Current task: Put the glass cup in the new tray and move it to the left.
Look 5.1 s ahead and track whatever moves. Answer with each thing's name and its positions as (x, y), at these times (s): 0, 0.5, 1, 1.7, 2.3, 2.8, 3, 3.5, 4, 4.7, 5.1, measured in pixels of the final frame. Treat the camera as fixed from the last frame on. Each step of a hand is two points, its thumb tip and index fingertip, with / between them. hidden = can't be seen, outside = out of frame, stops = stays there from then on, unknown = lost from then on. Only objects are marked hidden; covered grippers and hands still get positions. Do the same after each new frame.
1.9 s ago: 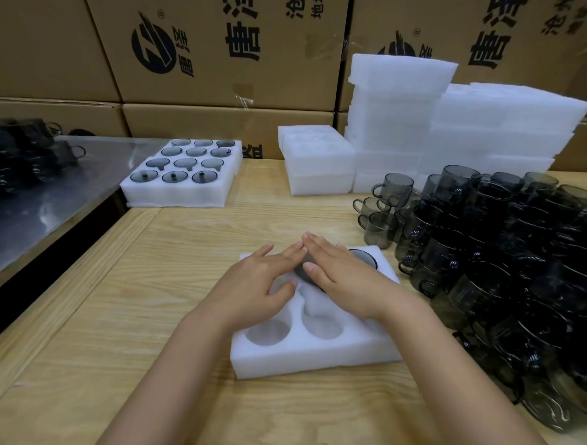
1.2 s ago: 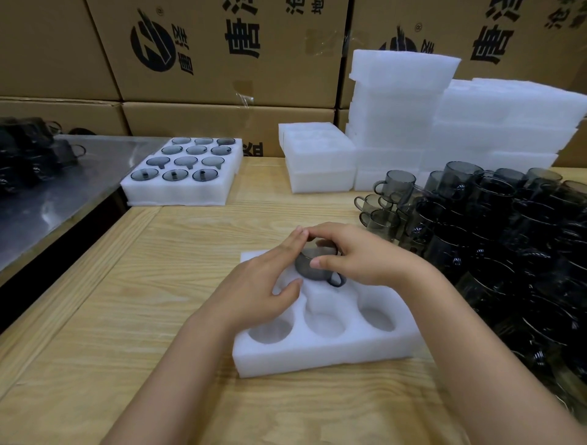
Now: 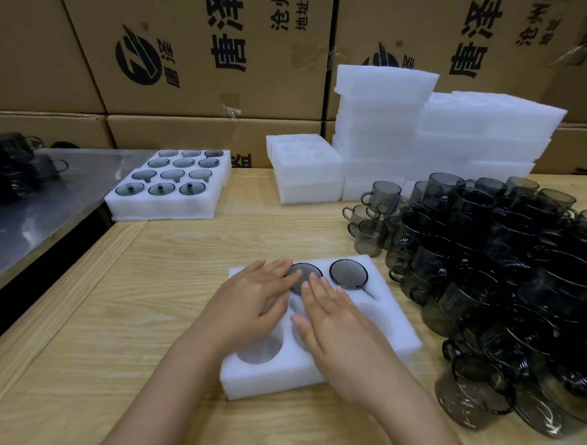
white foam tray: (315, 328) (315, 328) (314, 326) (317, 325) (319, 324) (319, 324) (319, 324) (319, 324) (319, 324) (313, 312) (316, 307)
smoky glass cup: (472, 387) (472, 387) (466, 390) (262, 261) (253, 256) (255, 257) (258, 266) (260, 278) (256, 280) (264, 265) (264, 265)
left hand: (287, 289)/(304, 263) (247, 278)/(247, 247) (240, 296)/(245, 242) (242, 261)/(262, 254) (242, 262)/(256, 253) (264, 280)/(244, 239) (266, 289)/(246, 237) (261, 295)/(260, 250) (254, 284)/(254, 244) (254, 264)/(254, 240) (241, 255)/(244, 241)
right hand: (291, 310)/(299, 269) (334, 317)/(340, 286) (451, 404)/(462, 419) (266, 266)/(267, 274) (271, 256)/(254, 246) (243, 249)/(248, 224) (247, 256)/(248, 233) (251, 278)/(249, 258) (246, 281)/(257, 247) (323, 236)/(336, 219) (406, 231)/(405, 226)

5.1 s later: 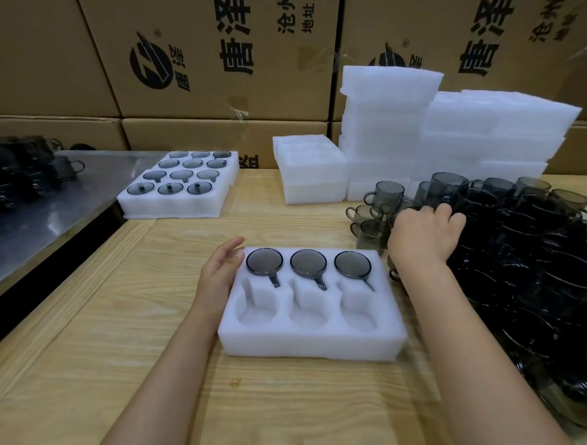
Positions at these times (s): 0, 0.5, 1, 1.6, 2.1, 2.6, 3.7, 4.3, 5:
smoky glass cup: (409, 223) (310, 241) (257, 257) (266, 240) (260, 289) (253, 297) (261, 307) stops
smoky glass cup: (387, 197) (387, 197) (387, 197) (387, 197) (387, 197) (387, 197) (387, 197) (382, 194) (310, 230)
left hand: (243, 253)/(246, 239) (231, 246)/(235, 228) (254, 262)/(252, 231) (275, 265)/(253, 199) (235, 258)/(247, 232) (254, 276)/(263, 251) (238, 250)/(254, 245) (235, 248)/(251, 245) (253, 256)/(252, 235)
right hand: (406, 231)/(407, 225) (312, 233)/(321, 241) (264, 247)/(260, 240) (229, 253)/(256, 248) (237, 306)/(239, 257) (229, 318)/(241, 283) (243, 269)/(244, 252) (377, 197)/(374, 186) (327, 242)/(298, 226)

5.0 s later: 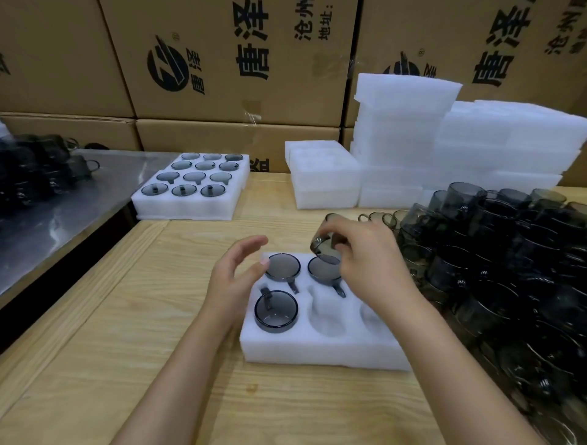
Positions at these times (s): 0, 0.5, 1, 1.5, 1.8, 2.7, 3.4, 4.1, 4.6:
smoky glass cup: (330, 237) (338, 268) (337, 288) (336, 304) (332, 307) (322, 316) (333, 316) (340, 319) (340, 319)
smoky glass cup: hidden hidden hidden hidden hidden hidden hidden (403, 254) (375, 279)
left hand: (271, 261)/(269, 240) (315, 275)/(304, 278) (304, 267)/(311, 270) (306, 270)/(318, 267) (324, 300)/(326, 275) (303, 301)/(319, 282) (358, 335)/(357, 285) (333, 310)/(335, 288) (392, 292)/(373, 236)
right hand: (346, 249)/(317, 232) (337, 279)/(320, 247) (335, 308)/(339, 245) (330, 320)/(333, 269) (322, 329)/(324, 276) (292, 284)/(288, 252) (338, 279)/(333, 282) (405, 251)/(405, 250) (387, 262)/(373, 253)

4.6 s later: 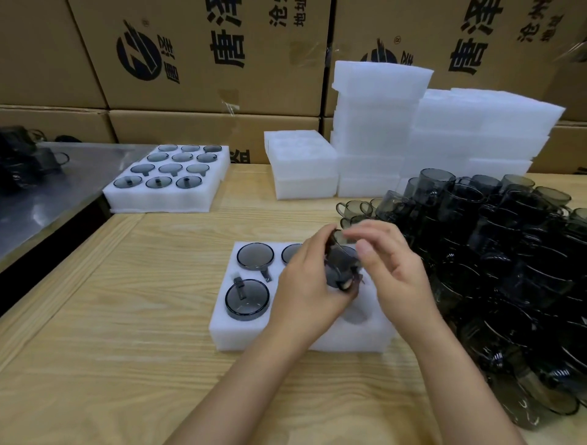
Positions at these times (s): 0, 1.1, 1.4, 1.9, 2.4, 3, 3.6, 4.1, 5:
white foam tray: (301, 297) (301, 297) (301, 297) (301, 297) (301, 297) (300, 298) (228, 278) (145, 242) (128, 222)
smoky glass cup: (294, 255) (294, 255) (294, 255) (294, 255) (294, 255) (294, 255) (231, 243) (153, 211) (142, 198)
smoky glass cup: (255, 257) (255, 257) (255, 257) (255, 257) (255, 257) (255, 257) (190, 243) (115, 211) (106, 197)
smoky glass cup: (247, 299) (247, 299) (247, 299) (247, 299) (247, 299) (247, 299) (167, 280) (87, 237) (82, 219)
smoky glass cup: (308, 304) (308, 304) (308, 304) (308, 304) (308, 304) (308, 304) (217, 279) (133, 238) (121, 220)
smoky glass cup: (342, 263) (356, 281) (358, 294) (357, 293) (349, 304) (351, 301) (273, 281) (178, 239) (159, 221)
left hand: (360, 276)/(341, 221) (329, 261)/(341, 244) (329, 262)/(347, 256) (341, 275)/(344, 271) (340, 340)/(330, 291) (340, 354)/(319, 298) (269, 312)/(250, 274) (170, 265)/(159, 231) (160, 245)/(143, 216)
right hand: (352, 246)/(339, 238) (345, 294)/(351, 251) (345, 311)/(353, 272) (338, 316)/(344, 271) (337, 356)/(336, 272) (343, 354)/(350, 277) (305, 343)/(313, 290) (189, 287)/(209, 249) (237, 312)/(239, 273)

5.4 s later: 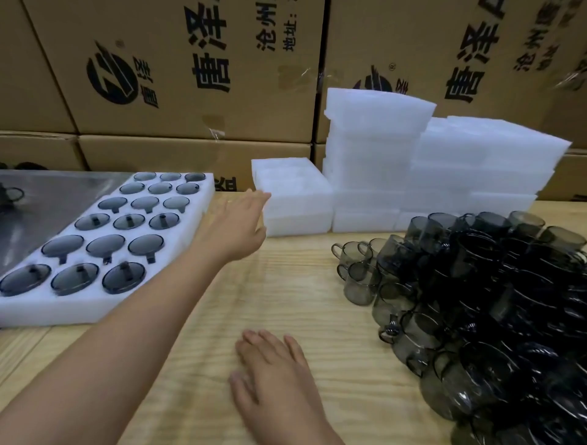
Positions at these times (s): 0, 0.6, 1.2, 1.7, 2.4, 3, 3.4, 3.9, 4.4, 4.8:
white foam tray: (292, 185) (259, 172) (261, 328) (277, 345) (286, 405) (287, 413) stops
smoky glass cup: hidden hidden (430, 358) (430, 358) (430, 358) (422, 357) (380, 353) (360, 349) (359, 347) (361, 361)
left hand: (263, 222)/(266, 187) (287, 222)/(286, 210) (336, 375)/(332, 369) (148, 306)/(172, 298) (216, 356)/(228, 306) (215, 356)/(229, 308) (210, 337)/(216, 300) (373, 368)/(365, 309) (356, 346)/(352, 296) (340, 346)/(364, 326)
right hand: (221, 389)/(226, 353) (250, 352)/(254, 334) (343, 340)/(321, 338) (351, 361)/(347, 342) (422, 347)/(457, 341) (438, 361)/(458, 370) (373, 351)/(380, 356) (355, 344)/(352, 338) (391, 328)/(384, 320) (373, 335)/(379, 335)

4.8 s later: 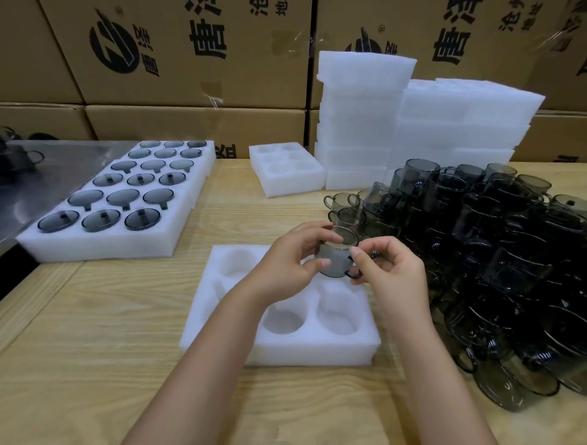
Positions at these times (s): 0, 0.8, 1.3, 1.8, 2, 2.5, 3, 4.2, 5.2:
white foam tray: (281, 304) (281, 304) (281, 304) (280, 304) (278, 307) (278, 307) (299, 309) stops
smoky glass cup: (338, 253) (337, 262) (338, 266) (332, 263) stops
smoky glass cup: hidden (396, 258) (396, 258) (396, 258) (385, 251) (374, 251) (336, 226) (299, 258) (300, 267)
left hand: (326, 261)/(344, 240) (334, 262)/(337, 233) (345, 284)/(344, 244) (224, 268)/(224, 229) (223, 273)/(229, 234) (219, 273)/(230, 231) (244, 273)/(250, 240) (304, 287)/(296, 258) (294, 266)/(304, 239)
right hand: (353, 249)/(356, 248) (342, 262)/(335, 258) (336, 267)/(334, 246) (352, 257)/(344, 259) (382, 242)/(388, 239) (367, 245)/(377, 257) (341, 235)/(344, 235) (306, 255)/(308, 235) (292, 275)/(305, 242)

